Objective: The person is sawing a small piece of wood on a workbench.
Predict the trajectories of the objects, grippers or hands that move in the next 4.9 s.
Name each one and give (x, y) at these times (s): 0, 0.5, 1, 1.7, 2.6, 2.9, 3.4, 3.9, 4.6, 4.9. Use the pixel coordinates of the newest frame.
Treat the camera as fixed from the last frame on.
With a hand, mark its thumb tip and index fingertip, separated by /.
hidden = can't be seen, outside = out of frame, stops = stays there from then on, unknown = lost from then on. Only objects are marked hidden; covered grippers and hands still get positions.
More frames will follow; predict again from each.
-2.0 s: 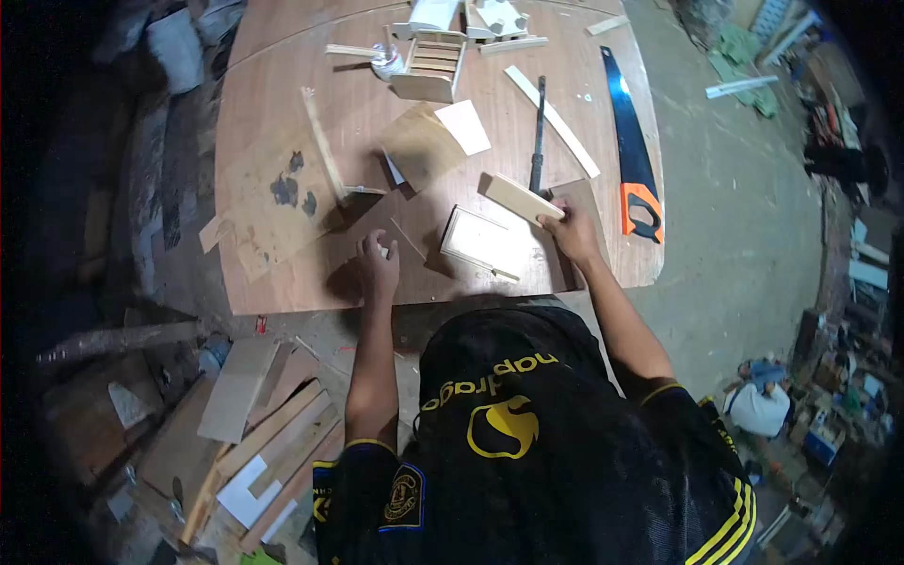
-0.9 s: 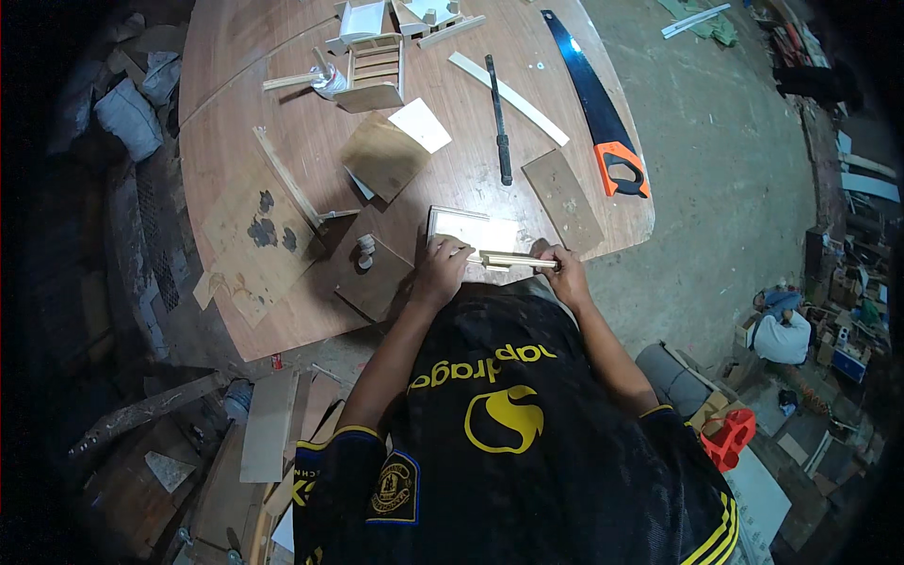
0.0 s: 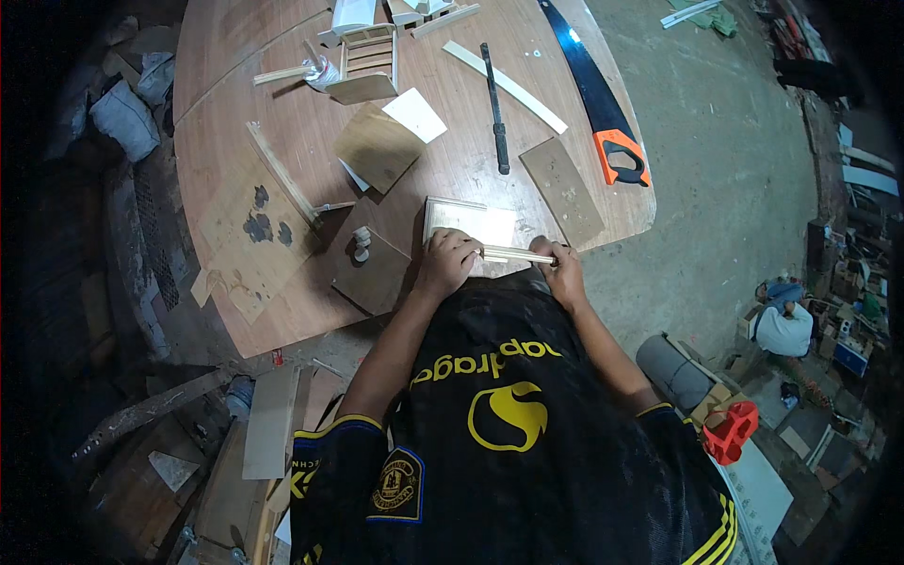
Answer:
small rectangular plywood piece: (514, 254) (515, 252) (524, 233) (528, 237) (569, 268) (607, 284) (578, 277) (515, 225) (503, 233) (502, 233)
left hand: (474, 255)/(477, 248) (476, 253)/(478, 246) (466, 243)/(470, 232) (467, 249)/(462, 222) (550, 266)/(548, 255) (597, 280)/(588, 275) (573, 288)/(567, 273) (470, 228)/(468, 215) (472, 229)/(477, 210) (474, 226)/(480, 210)
right hand: (540, 263)/(541, 257) (538, 261)/(541, 255) (548, 246)/(553, 236) (555, 235)/(554, 222) (582, 283)/(600, 257) (621, 295)/(626, 266) (607, 279)/(604, 269) (543, 234)/(540, 224) (529, 235)/(528, 223) (530, 235)/(528, 223)

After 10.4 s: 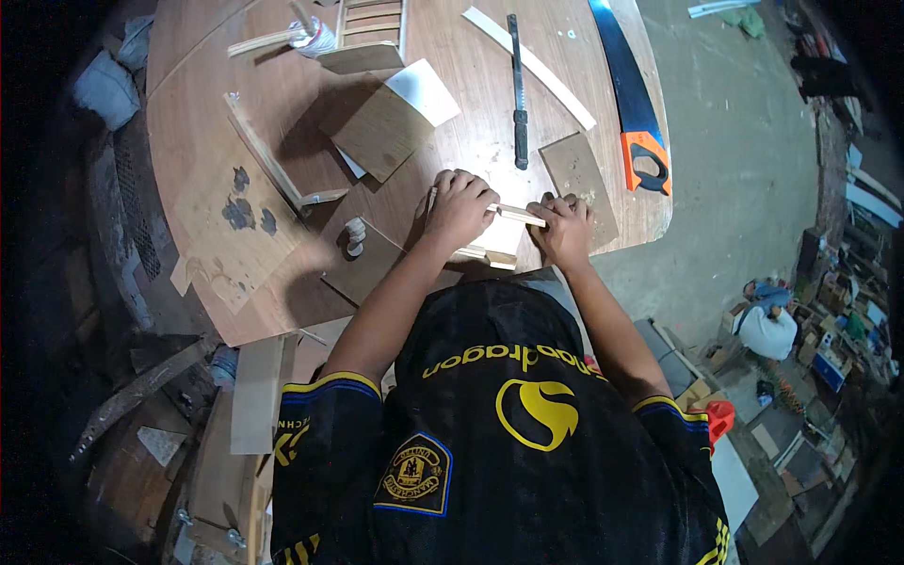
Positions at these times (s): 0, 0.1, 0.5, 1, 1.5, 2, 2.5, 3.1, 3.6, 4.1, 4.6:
small rectangular plywood piece: (518, 215) (520, 214) (521, 214) (521, 213) (520, 213) (523, 213) (524, 212) (523, 211) (553, 211) (575, 248) (643, 286)
left hand: (489, 212)/(494, 199) (491, 212)/(495, 200) (493, 213)/(497, 201) (489, 212)/(496, 191) (467, 197)/(481, 174) (413, 186)/(418, 162) (412, 194)/(414, 168) (413, 196)/(416, 168) (409, 206)/(409, 177) (501, 228)/(515, 184) (574, 284)/(578, 245)
right hand: (535, 227)/(534, 209) (536, 224)/(533, 207) (537, 224)/(535, 207) (537, 224)/(535, 207) (535, 223)/(534, 208) (535, 223)/(535, 208) (537, 222)/(535, 207) (535, 220)/(533, 206) (554, 237)/(548, 219) (564, 271)/(549, 244) (629, 301)/(622, 282)

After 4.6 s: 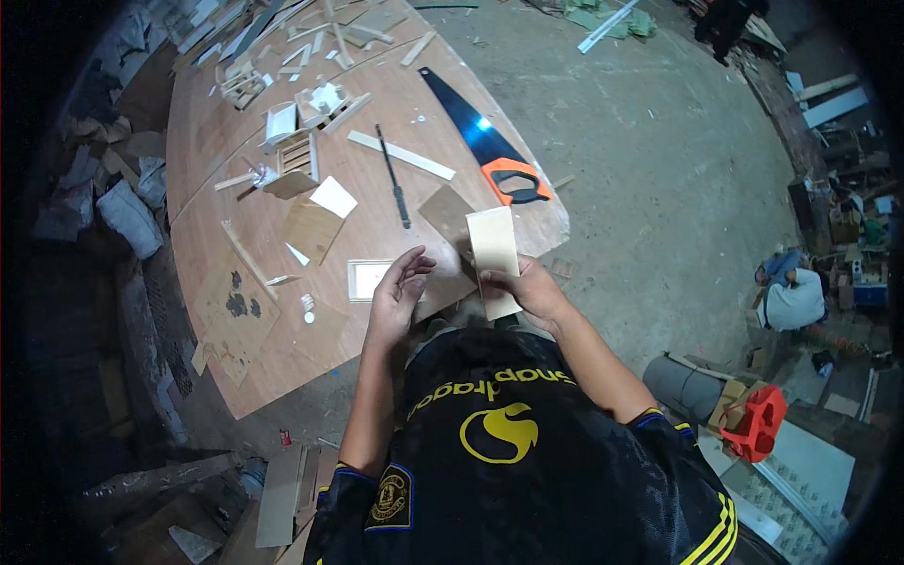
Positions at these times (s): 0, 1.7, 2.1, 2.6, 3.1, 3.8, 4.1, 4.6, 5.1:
small rectangular plywood piece: (496, 261) (572, 287) (555, 284) (522, 291) (436, 279) (430, 297) stops
left hand: (423, 278)/(422, 250) (479, 339)/(469, 302) (453, 343)/(445, 311) (417, 362)/(406, 333) (355, 365)/(349, 345) (335, 355)/(335, 340) (338, 346)/(340, 334) (339, 336)/(342, 323) (347, 334)/(350, 323)
right hand: (483, 277)/(477, 268) (566, 294)/(543, 280) (547, 286)/(530, 276) (513, 313)/(508, 307) (450, 287)/(449, 274) (446, 297)/(444, 290) stops

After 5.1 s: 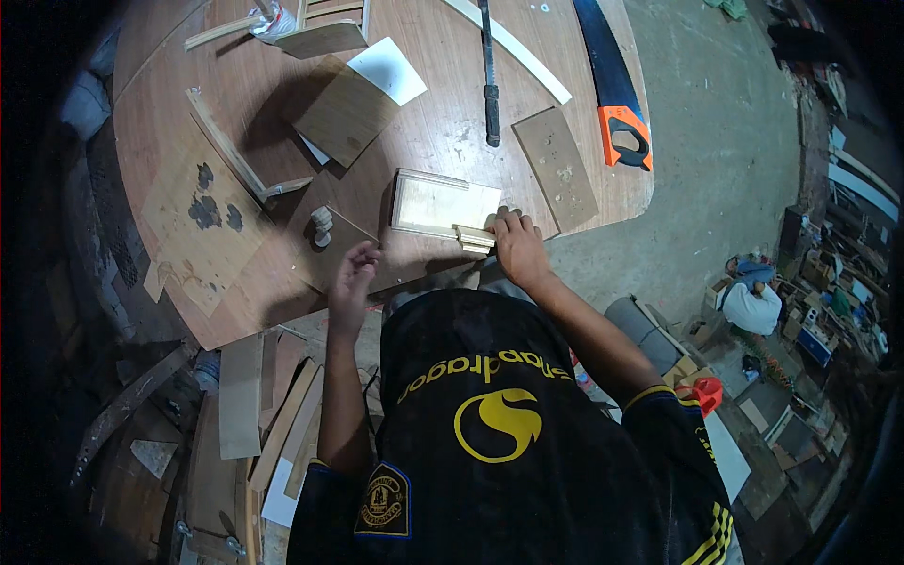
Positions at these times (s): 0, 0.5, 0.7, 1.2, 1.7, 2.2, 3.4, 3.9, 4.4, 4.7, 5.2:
small rectangular plywood piece: (476, 233) (477, 233) (477, 233) (509, 212) (606, 222) (681, 258) (741, 354) (740, 304) (684, 184) (630, 141) (615, 140)
hand saw with orange handle: (613, 79) (613, 79) (613, 79) (613, 79) (613, 79) (613, 79) (613, 79) (613, 79) (613, 79) (604, 59) (611, 68)
left hand: (376, 266)/(377, 248) (476, 260)/(479, 258) (477, 260)/(483, 254) (470, 266)/(477, 258) (452, 279)/(458, 268) (578, 303)/(571, 275) (743, 360)/(758, 312) (722, 321)/(755, 287) (668, 208)/(676, 168) (617, 169)/(614, 128) (609, 169)/(600, 128)
right hand: (500, 239)/(500, 229) (499, 239)/(498, 228) (499, 239)/(498, 229) (517, 239)/(509, 217) (599, 237)/(588, 204) (681, 272)/(700, 258) (732, 360)/(759, 343) (733, 321)/(760, 291) (720, 188)/(726, 162) (621, 174)/(624, 146) (621, 152)/(625, 140)

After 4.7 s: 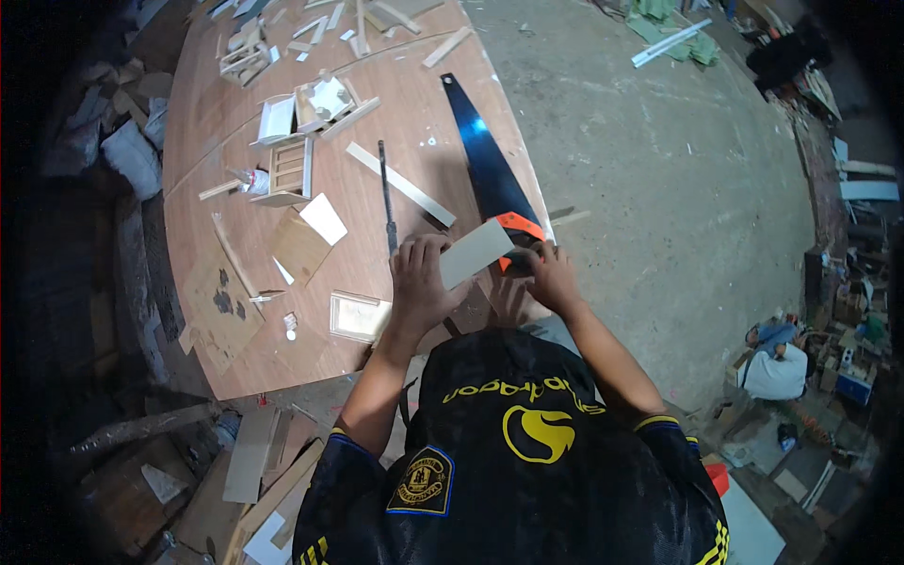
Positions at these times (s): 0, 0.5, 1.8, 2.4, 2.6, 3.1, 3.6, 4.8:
small rectangular plywood piece: (473, 253) (468, 254) (552, 230) stops
hand saw with orange handle: (490, 174) (499, 180) (584, 227) (580, 224) (578, 224) (577, 228) (575, 227) (591, 256)
left hand: (468, 280)/(449, 247) (470, 280)/(447, 248) (546, 249)/(534, 216) (544, 250)/(534, 219) (541, 254)/(528, 223) (548, 251)/(533, 220) (538, 254)/(525, 221) (545, 249)/(529, 218)
right hand: (532, 277)/(527, 251) (526, 257)/(528, 245) (596, 281)/(599, 277) (586, 285)/(594, 282) (585, 285)/(593, 282) (583, 289)/(589, 281) (580, 289)/(588, 281) (598, 325)/(605, 323)

